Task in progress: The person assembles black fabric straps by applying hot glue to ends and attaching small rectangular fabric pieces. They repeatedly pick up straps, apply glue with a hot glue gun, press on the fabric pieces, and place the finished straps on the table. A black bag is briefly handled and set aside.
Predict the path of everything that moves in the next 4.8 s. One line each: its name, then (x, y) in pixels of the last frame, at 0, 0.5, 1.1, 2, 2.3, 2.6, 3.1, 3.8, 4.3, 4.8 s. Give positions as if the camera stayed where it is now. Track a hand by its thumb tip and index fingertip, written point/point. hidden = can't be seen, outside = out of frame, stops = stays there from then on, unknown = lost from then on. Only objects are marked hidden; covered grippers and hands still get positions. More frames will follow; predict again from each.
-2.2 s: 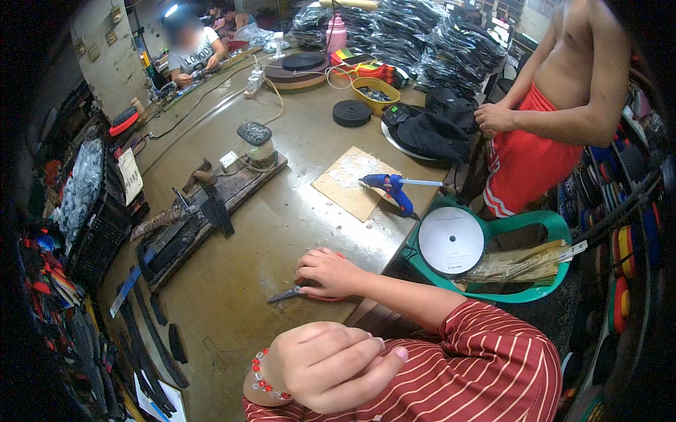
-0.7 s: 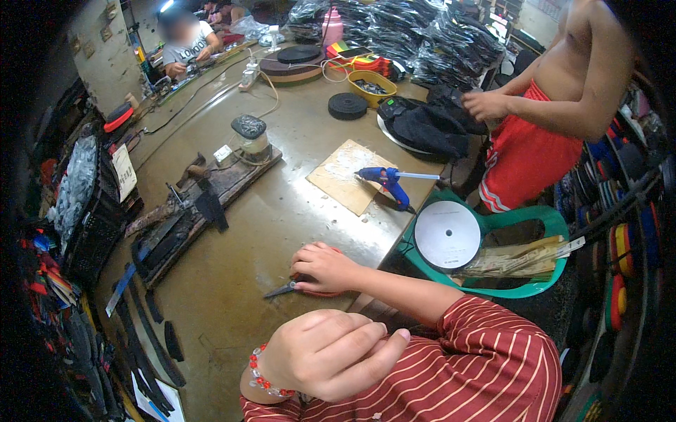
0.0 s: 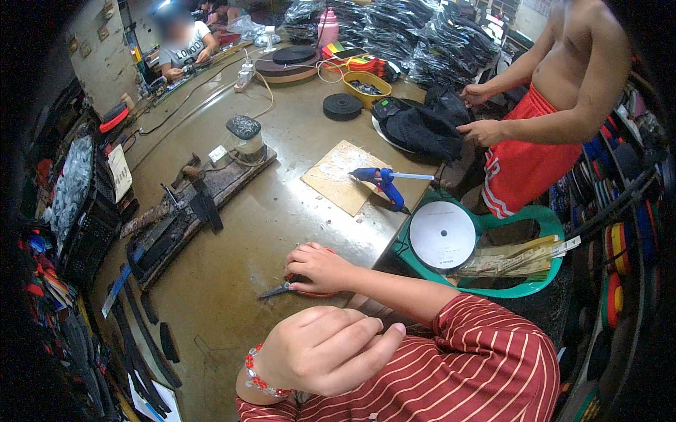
black waist bag: (447, 104) (447, 104) (447, 104) (449, 107) (448, 109) (449, 113) (453, 124) (460, 123) (451, 107) (451, 107)
left hand: (371, 346)/(394, 330) (372, 344)/(395, 328) (369, 339)/(388, 321) outside outside (364, 324)/(378, 316) (360, 297)/(364, 291) (358, 295)/(362, 286) (355, 282)/(358, 277) (351, 272)/(353, 266)
right hand: (293, 288)/(290, 276) (292, 288)/(289, 275) (292, 285)/(288, 274) (460, 102)/(463, 100) (459, 103)/(456, 101) (449, 100)/(446, 98) (441, 106)/(439, 101) (416, 101)/(413, 87) (443, 191)/(437, 195) (504, 161)/(492, 163)

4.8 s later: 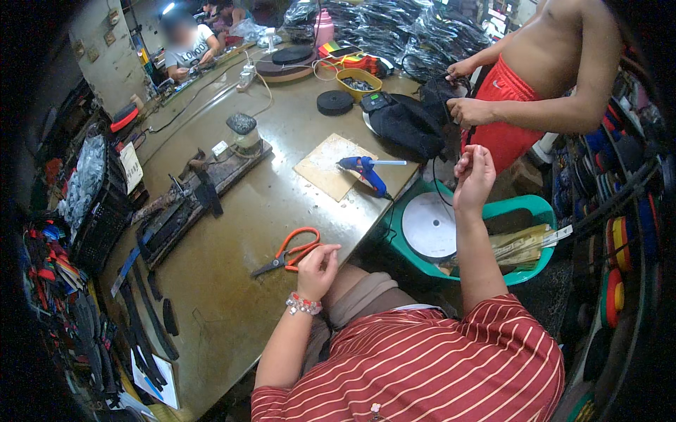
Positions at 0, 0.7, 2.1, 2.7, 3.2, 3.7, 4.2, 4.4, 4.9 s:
black waist bag: (438, 99) (438, 99) (524, 87) (532, 97) (528, 112) (536, 126) (539, 124) (542, 124) (553, 123)
left hand: (335, 253)/(337, 247) (348, 294)/(354, 286) (329, 279)/(333, 272) (329, 278)/(333, 271) (328, 278)/(331, 271) (324, 278)/(327, 270) (318, 272)/(321, 266) stops
right hand: (480, 146)/(468, 149) (303, 243)/(305, 237) (545, 57)/(547, 47) (499, 50)/(501, 53) (514, 74)/(511, 69) (517, 81)/(521, 81) (524, 90)/(520, 87) (531, 96)/(527, 85) (541, 96)/(544, 90)

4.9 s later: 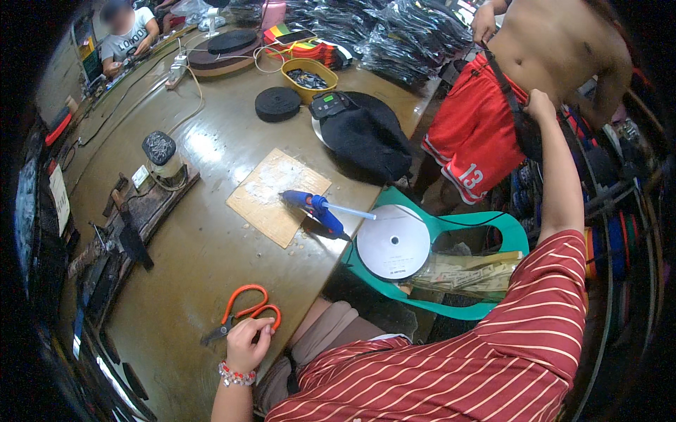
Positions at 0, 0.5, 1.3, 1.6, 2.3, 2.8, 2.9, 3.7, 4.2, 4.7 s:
black waist bag: (531, 135) (530, 122) (525, 127) (528, 132) (529, 128) (585, 146) stops
left hand: (267, 326)/(269, 321) (263, 324)/(266, 319) (260, 321)/(264, 316) (260, 323)/(263, 318) (261, 321)/(263, 316) (263, 323)/(265, 318) (268, 325)/(270, 319) (259, 322)/(260, 316) (255, 319)/(257, 314) (260, 317)/(263, 308)
right hand: (525, 108)/(530, 103) (520, 91)/(523, 91) (533, 111)/(543, 120) (521, 121)/(529, 129) (501, 97)/(503, 101) (319, 310)/(326, 310) (289, 361)/(294, 355) (321, 343)/(300, 337) (317, 343)/(301, 335) (323, 338)/(306, 329)

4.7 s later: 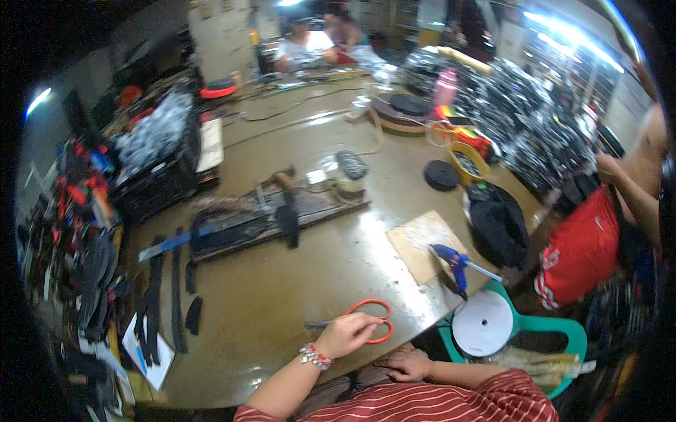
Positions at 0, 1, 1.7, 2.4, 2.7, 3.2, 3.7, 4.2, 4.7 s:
left hand: (373, 328)/(378, 322) outside (379, 395)/(410, 355) (382, 291)/(382, 275) (373, 277)/(374, 274) (367, 273)/(369, 272) (367, 278)/(368, 276) (358, 278)/(359, 279) (356, 282)/(357, 282)
right hand: (388, 376)/(378, 364) (389, 374)/(379, 362) (384, 373)/(373, 361) (387, 372)/(377, 360) (385, 372)/(377, 360) (385, 372)/(377, 361) (621, 193)/(609, 193) (549, 189)/(552, 188) (561, 184)/(566, 187)

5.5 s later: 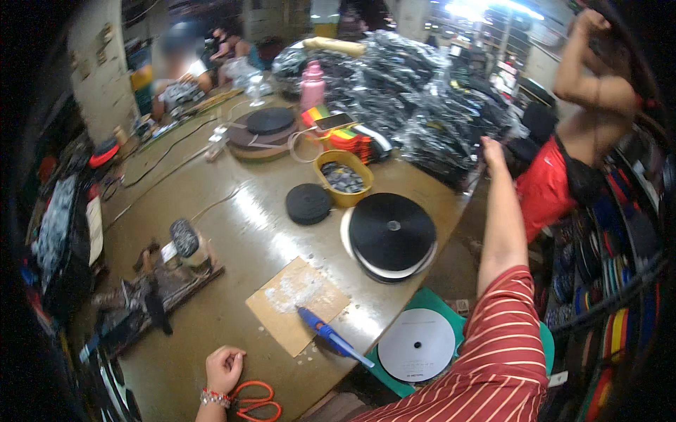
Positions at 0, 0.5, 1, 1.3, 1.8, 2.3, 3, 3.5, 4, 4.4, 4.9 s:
black sling pouch with cord strap: hidden hidden (524, 183) hidden (190, 419) (246, 387) (237, 377) (222, 376) (218, 386) stops
left hand: (238, 355)/(240, 356) (237, 349)/(240, 349) (253, 369)/(242, 334) (202, 401)/(260, 392) (197, 398)/(197, 377) (221, 387)/(216, 364) (209, 375)/(213, 365) (204, 378)/(169, 361) (244, 408)/(208, 368) (225, 401)/(205, 366) (235, 392)/(238, 391)
right hand: (481, 135)/(475, 139) (502, 53)/(499, 55) unknown

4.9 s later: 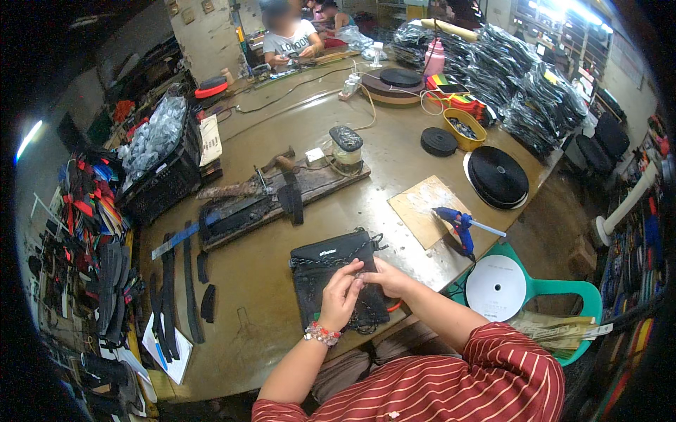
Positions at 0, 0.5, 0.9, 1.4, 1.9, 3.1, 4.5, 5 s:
black sling pouch with cord strap: (337, 280) (337, 280) (335, 281) (338, 280) (337, 282) (347, 264) (335, 265) (333, 292)
left hand: (361, 280)/(361, 282) (368, 285)/(364, 278) (367, 288)/(362, 273) (361, 281)/(358, 267) (363, 286)/(360, 264) (320, 258)/(309, 247) (312, 265)/(309, 256) (322, 291)/(297, 277)
right hand: (357, 277)/(349, 264) (360, 270)/(349, 263) (354, 282)/(345, 266) (360, 276)/(351, 264) (355, 290)/(350, 274) (360, 257)/(366, 239) (332, 265)/(324, 258) (335, 286)/(332, 283)

